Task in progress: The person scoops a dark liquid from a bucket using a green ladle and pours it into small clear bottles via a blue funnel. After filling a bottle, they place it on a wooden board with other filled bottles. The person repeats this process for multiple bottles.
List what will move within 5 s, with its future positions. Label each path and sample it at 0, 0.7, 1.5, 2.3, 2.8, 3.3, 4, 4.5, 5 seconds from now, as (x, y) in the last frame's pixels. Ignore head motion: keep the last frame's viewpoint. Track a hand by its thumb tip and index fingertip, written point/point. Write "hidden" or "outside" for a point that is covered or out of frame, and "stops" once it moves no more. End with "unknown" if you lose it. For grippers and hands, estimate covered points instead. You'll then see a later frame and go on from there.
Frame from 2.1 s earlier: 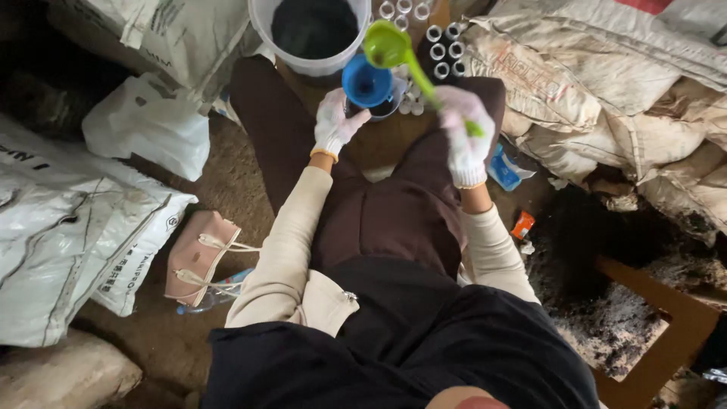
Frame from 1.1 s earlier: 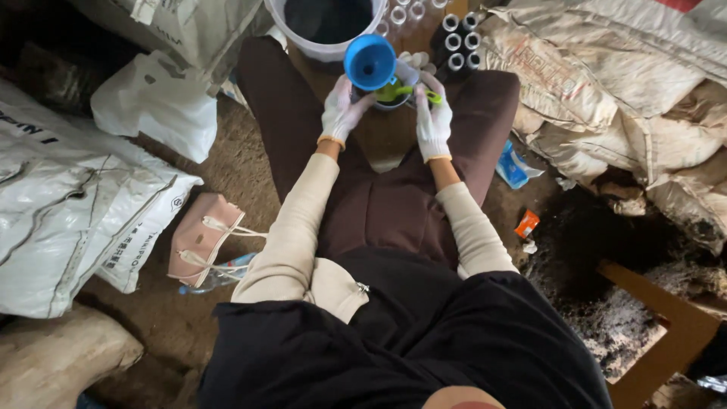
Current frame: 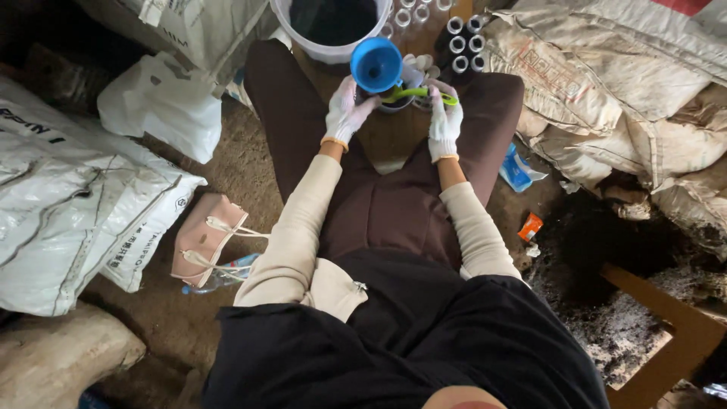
green ladle: (411, 92) (452, 47) (407, 53) (403, 42) (411, 49) (435, 48) (445, 49) (413, 96) (410, 99)
left hand: (378, 101)/(366, 73) (375, 107)/(369, 83) (383, 106)/(371, 97) (382, 107)/(368, 94) (383, 107)/(369, 93) (381, 104)/(369, 95) (382, 101)/(367, 88) (384, 103)/(368, 85) (381, 103)/(365, 80)
right hand: (435, 90)/(431, 83) (526, 38)/(516, 32) (462, 73)/(456, 61) (447, 103)/(435, 88) (458, 111)/(447, 99) (494, 102)/(490, 92) (487, 115)/(478, 105) (420, 97)/(419, 92) (416, 96)/(416, 90)

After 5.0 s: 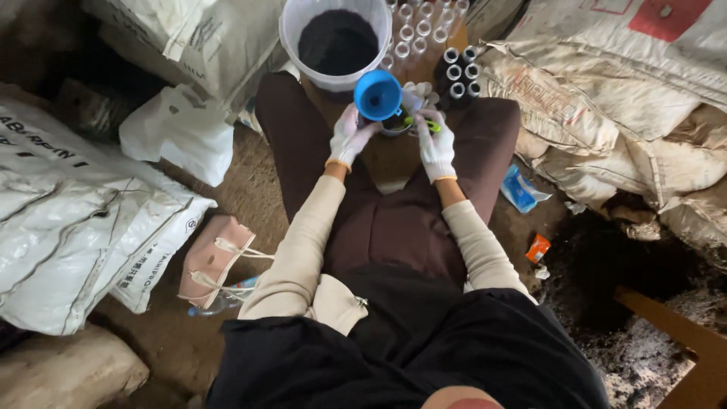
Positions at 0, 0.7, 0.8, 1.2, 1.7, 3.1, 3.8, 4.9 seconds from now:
green ladle: (411, 119) (412, 113) (410, 111) (405, 109) (402, 116) (434, 73) (399, 75) (396, 73)
right hand: (417, 116)/(416, 111) (430, 119)/(427, 115) (423, 127)/(420, 120) (405, 140)/(402, 127) (399, 135)/(399, 124) (491, 76)/(487, 65) (430, 106)/(431, 95) (436, 143)/(424, 126)

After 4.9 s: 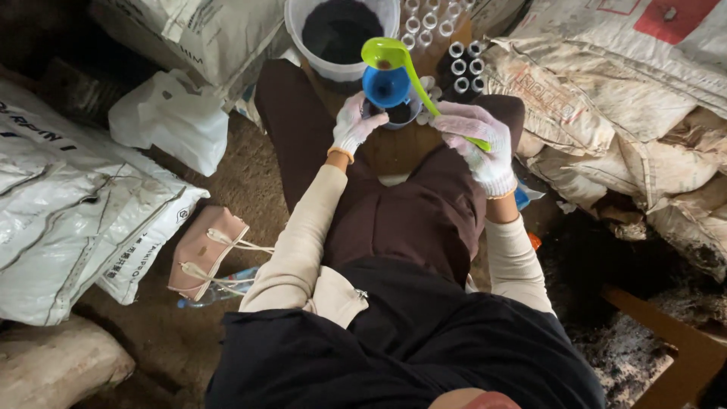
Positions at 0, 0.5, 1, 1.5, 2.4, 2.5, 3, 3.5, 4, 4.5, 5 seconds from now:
green ladle: (410, 70) (434, 78) (434, 105) (426, 114) (426, 103) (426, 104) (420, 107) (413, 112) (412, 117) (435, 103) (456, 74)
left hand: (386, 115)/(374, 104) (389, 109)/(376, 96) (389, 112)/(376, 91) (384, 119)/(379, 94) (384, 119)/(375, 88) (383, 119)/(376, 89) (383, 118)/(374, 87) (387, 118)/(376, 88) (387, 118)/(373, 85) (382, 117)/(375, 85) (383, 117)/(378, 92)
right hand: (448, 143)/(436, 126) (472, 126)/(469, 121) (453, 107)/(449, 103) (414, 109)/(411, 106) (444, 123)/(438, 118) (438, 128)/(432, 121) (415, 141)/(412, 129) (413, 136)/(410, 127) (427, 122)/(422, 116) (485, 103)/(474, 95) (522, 84)/(514, 74)

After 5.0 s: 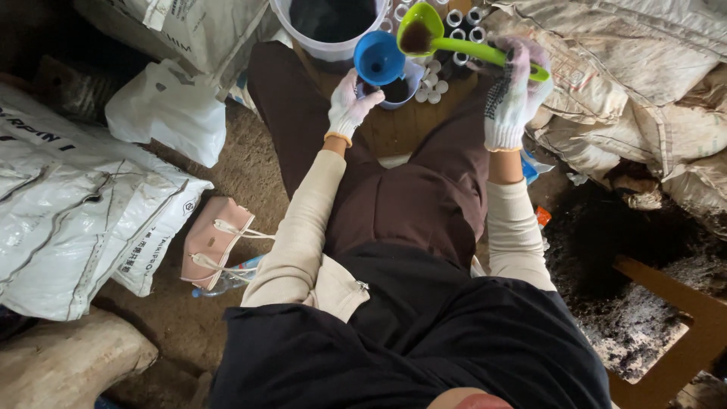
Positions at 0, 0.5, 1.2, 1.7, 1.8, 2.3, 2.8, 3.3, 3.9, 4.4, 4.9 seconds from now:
green ladle: (450, 45) (424, 40) (414, 56) (428, 55) (428, 55) (418, 44) (408, 43) (410, 46) (404, 60) (453, 50) (416, 92)
right hand: (521, 51)/(513, 41) (460, 70)/(461, 66) (449, 89)/(443, 79) (454, 104)/(445, 87) (449, 105)/(445, 87) (440, 108)/(437, 87) (435, 117)/(431, 93) (438, 125)/(431, 102) (432, 133)/(421, 114) (493, 80)/(487, 70) (431, 90)/(427, 85)

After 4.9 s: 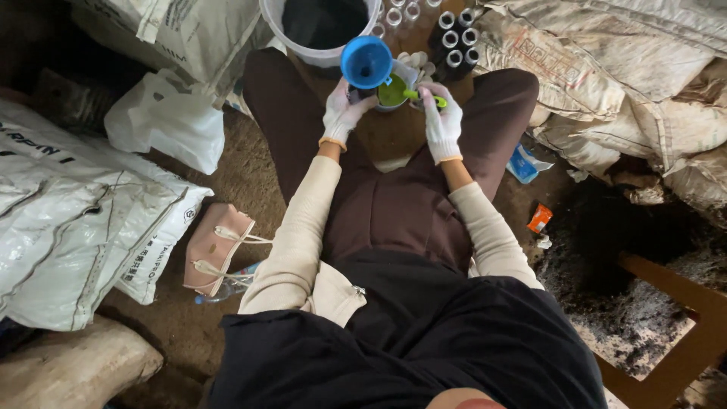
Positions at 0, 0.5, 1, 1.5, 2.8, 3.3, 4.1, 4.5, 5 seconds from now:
green ladle: (409, 94) (408, 93) (412, 76) (403, 84) (428, 75) (434, 40) (409, 45) (409, 46) (414, 82)
right hand: (424, 92)/(420, 87) (438, 83)/(431, 80) (444, 98)/(437, 92) (406, 121)/(403, 112) (489, 73)/(478, 66) (497, 67)/(492, 54) (459, 117)/(454, 94) (464, 120)/(457, 95) (430, 90)/(426, 79)

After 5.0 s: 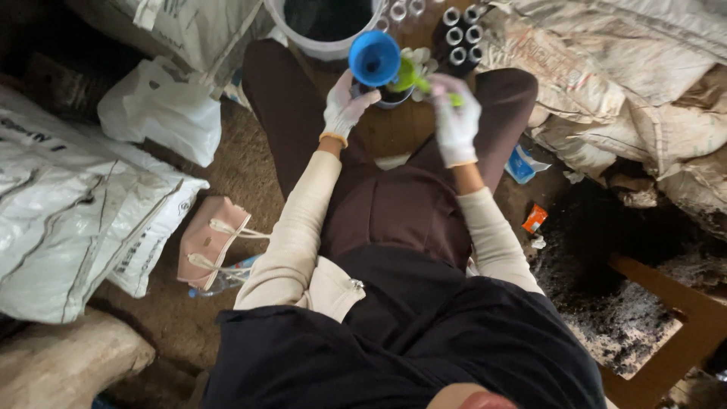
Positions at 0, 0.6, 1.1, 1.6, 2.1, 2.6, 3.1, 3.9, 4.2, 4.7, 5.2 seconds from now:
green ladle: (418, 81) (407, 96) (400, 94) (403, 92) (417, 81) (412, 82) (405, 90) (419, 83) (444, 65) (423, 47) (416, 46)
right hand: (434, 89)/(431, 78) (445, 84)/(439, 84) (427, 97)/(428, 90) (418, 79)/(416, 79) (443, 84)/(435, 83) (413, 113)/(412, 98) (404, 106)/(406, 95) (454, 80)/(450, 77) (506, 61)/(505, 53) (476, 59)/(477, 55) (467, 70)/(469, 60)

